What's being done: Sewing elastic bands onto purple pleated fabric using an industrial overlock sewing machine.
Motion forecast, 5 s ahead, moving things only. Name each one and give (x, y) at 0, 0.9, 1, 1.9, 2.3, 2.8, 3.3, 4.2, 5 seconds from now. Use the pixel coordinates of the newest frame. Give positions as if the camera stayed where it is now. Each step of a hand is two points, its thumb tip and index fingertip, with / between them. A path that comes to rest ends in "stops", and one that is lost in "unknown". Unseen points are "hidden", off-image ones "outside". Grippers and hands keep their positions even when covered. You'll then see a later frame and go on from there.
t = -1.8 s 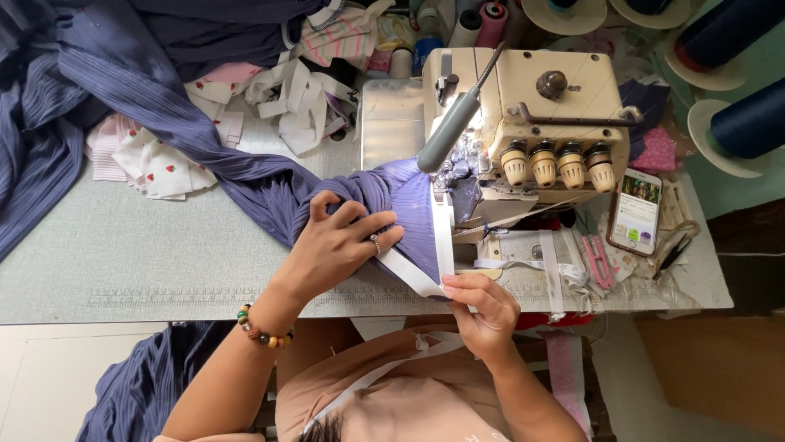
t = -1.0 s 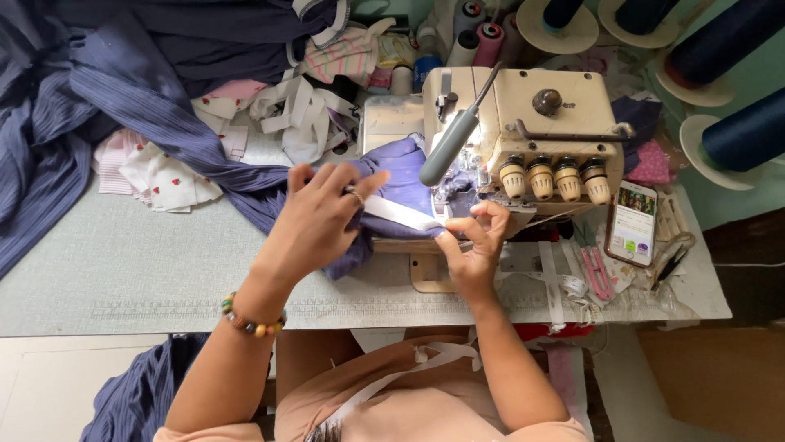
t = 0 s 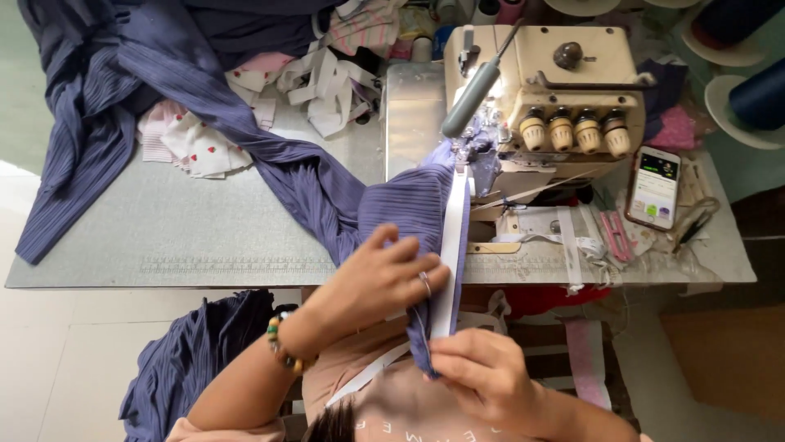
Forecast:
purple pleated pants: (316, 196) (328, 183) (328, 178) (315, 157) (313, 167) (313, 166) (315, 154) (304, 171) (281, 187)
white elastic band: (451, 252) (471, 237) (471, 228) (456, 144) (459, 172) (457, 172) (423, 84) (407, 141) (389, 164)
pink thread snips: (614, 233) (614, 233) (614, 233) (614, 233) (614, 233) (614, 233) (614, 233) (609, 223) (474, 166)
left hand: (414, 279)/(442, 270) (404, 222)/(428, 226) (400, 210)/(429, 211) (447, 200)/(444, 177) (443, 202)/(458, 195) (432, 181)/(441, 171) (421, 135)/(427, 137) (418, 191)/(418, 170) (404, 211)/(413, 208)
right hand: (430, 376)/(429, 363) (471, 336)/(472, 328) (468, 319)/(471, 313) (460, 185)/(458, 182) (474, 222)/(461, 219) (463, 203)/(457, 201) (457, 200)/(465, 187) (608, 224)/(617, 219) (452, 186)/(474, 168)

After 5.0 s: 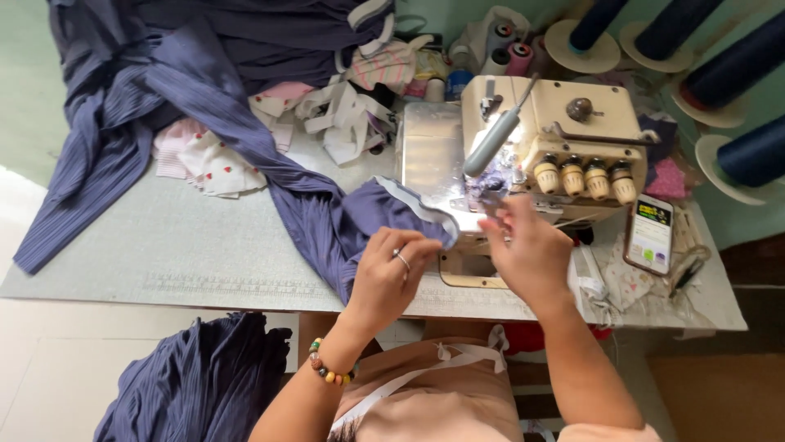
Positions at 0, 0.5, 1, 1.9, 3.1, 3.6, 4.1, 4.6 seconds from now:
purple pleated pants: (313, 221) (380, 264) (305, 378) hidden hidden hidden hidden hidden
pink thread snips: (497, 211) (674, 387) (614, 269) (527, 96) (629, 275) (617, 288) stops
white elastic band: hidden hidden hidden (346, 130) (443, 262) (449, 283) (449, 311) (458, 305)
left hand: (431, 251)/(441, 249) (289, 224)/(329, 187) outside/(11, 405) (351, 126)/(339, 90) (421, 244)/(443, 235) (425, 266)/(420, 257) (458, 328)/(462, 297) (460, 338)/(457, 309)
right hand: (474, 228)/(496, 213) (603, 387)/(593, 369) unknown

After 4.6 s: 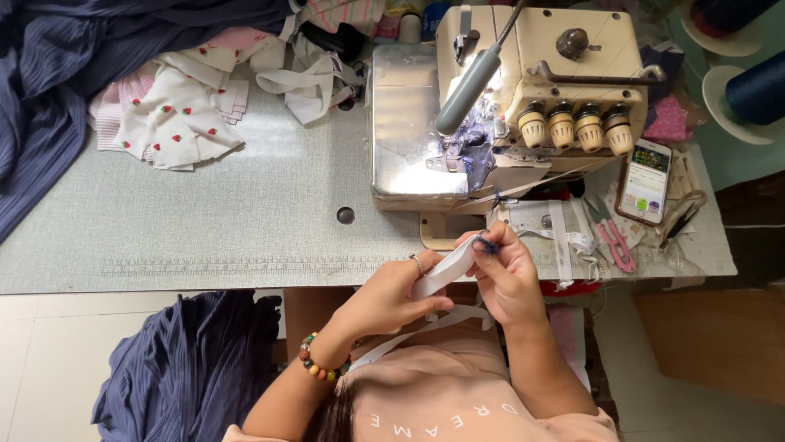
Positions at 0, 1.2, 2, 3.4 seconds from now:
white elastic band: (446, 268) (421, 246) (430, 249) hidden
left hand: (449, 302)/(446, 272) (340, 244)/(338, 233) (346, 250)/(343, 240) (329, 354)/(332, 360)
right hand: (478, 246)/(488, 244) (500, 252)/(502, 239) (517, 250)/(521, 239) (344, 347)/(337, 342)

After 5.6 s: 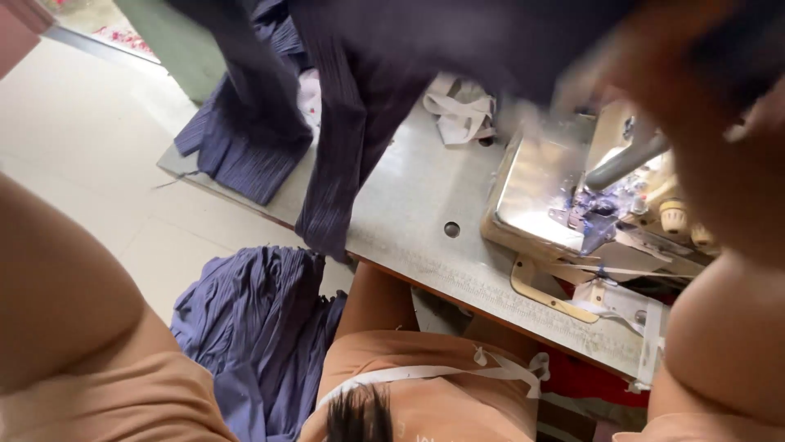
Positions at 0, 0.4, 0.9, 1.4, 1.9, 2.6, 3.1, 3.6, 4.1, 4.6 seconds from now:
white elastic band: hidden (541, 317) (527, 305) (483, 276) (557, 307) (512, 284) (508, 280) (514, 294) (506, 295) (509, 298)
purple pleated pants: (368, 86) (384, 212) (384, 209) (393, 201) (408, 206) (416, 207) (413, 207) (405, 209) (409, 207) (413, 208)
left hand: (275, 88)/(267, 79) (364, 180)/(363, 164) (474, 249)/(471, 233) (498, 242)/(499, 240) (497, 270)/(492, 269) (502, 277)/(508, 270) (499, 274)/(509, 265) (501, 275)/(505, 268) (513, 278)/(514, 274) (528, 278)/(525, 272)
right hand: (594, 126)/(588, 140) (535, 285)/(535, 286) (527, 291)/(527, 292) (490, 273)/(494, 272) (558, 264)/(556, 267) (518, 282)/(512, 283) (508, 285)/(506, 278) (503, 294)/(511, 281) (521, 279)/(518, 266) (525, 281)/(531, 261)

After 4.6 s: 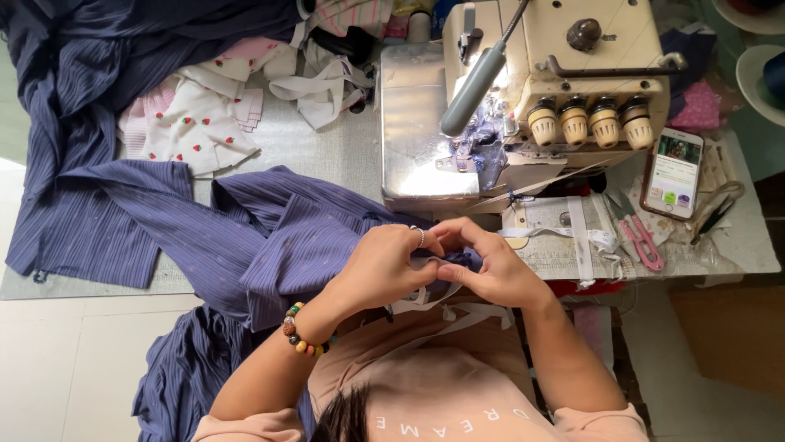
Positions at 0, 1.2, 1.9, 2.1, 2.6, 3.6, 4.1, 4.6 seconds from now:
white elastic band: (427, 290) (437, 199) (435, 196) (431, 197) (434, 202) (442, 197) (440, 191) (423, 200)
purple pleated pants: (288, 246) (282, 216) (286, 204) (284, 207) (282, 215) (225, 184) (297, 164) (278, 196)
left hand: (437, 261)/(435, 254) (435, 134)/(429, 142) (443, 118)/(443, 116) (444, 118)/(443, 116) (433, 129)/(425, 104) outside/(44, 92) (306, 212)/(291, 196) (335, 296)/(335, 294)
right hand: (434, 267)/(434, 242) (460, 180)/(473, 177) (467, 172)/(491, 172) (466, 172)/(490, 172) (463, 174)/(490, 172) (425, 257)/(432, 251) (420, 250)/(415, 251) (383, 306)/(380, 259)

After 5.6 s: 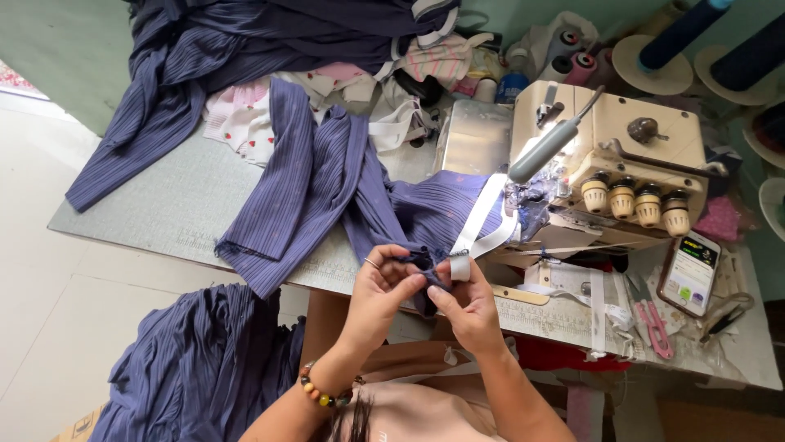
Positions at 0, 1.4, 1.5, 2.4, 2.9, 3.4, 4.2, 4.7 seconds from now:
white elastic band: (481, 227) (505, 235) (507, 235) (468, 262) (383, 301) (376, 303) (495, 265) (502, 270)
purple pleated pants: (356, 203) (376, 216) (377, 212) (389, 231) (347, 269) (339, 272) (371, 252) (382, 249)
left hand: (423, 278)/(404, 252) (496, 285)/(501, 266) (496, 286)/(514, 257) (431, 347)/(409, 345) (230, 418)/(242, 419) (234, 425)/(240, 428) (482, 240)/(477, 254) (481, 244)/(491, 229)
right hand: (435, 289)/(440, 271) (488, 299)/(491, 288) (492, 296)/(493, 292) (446, 343)/(486, 305) (462, 296)/(442, 281) (445, 273)/(447, 256) (493, 331)/(485, 331) (511, 348)/(506, 346)

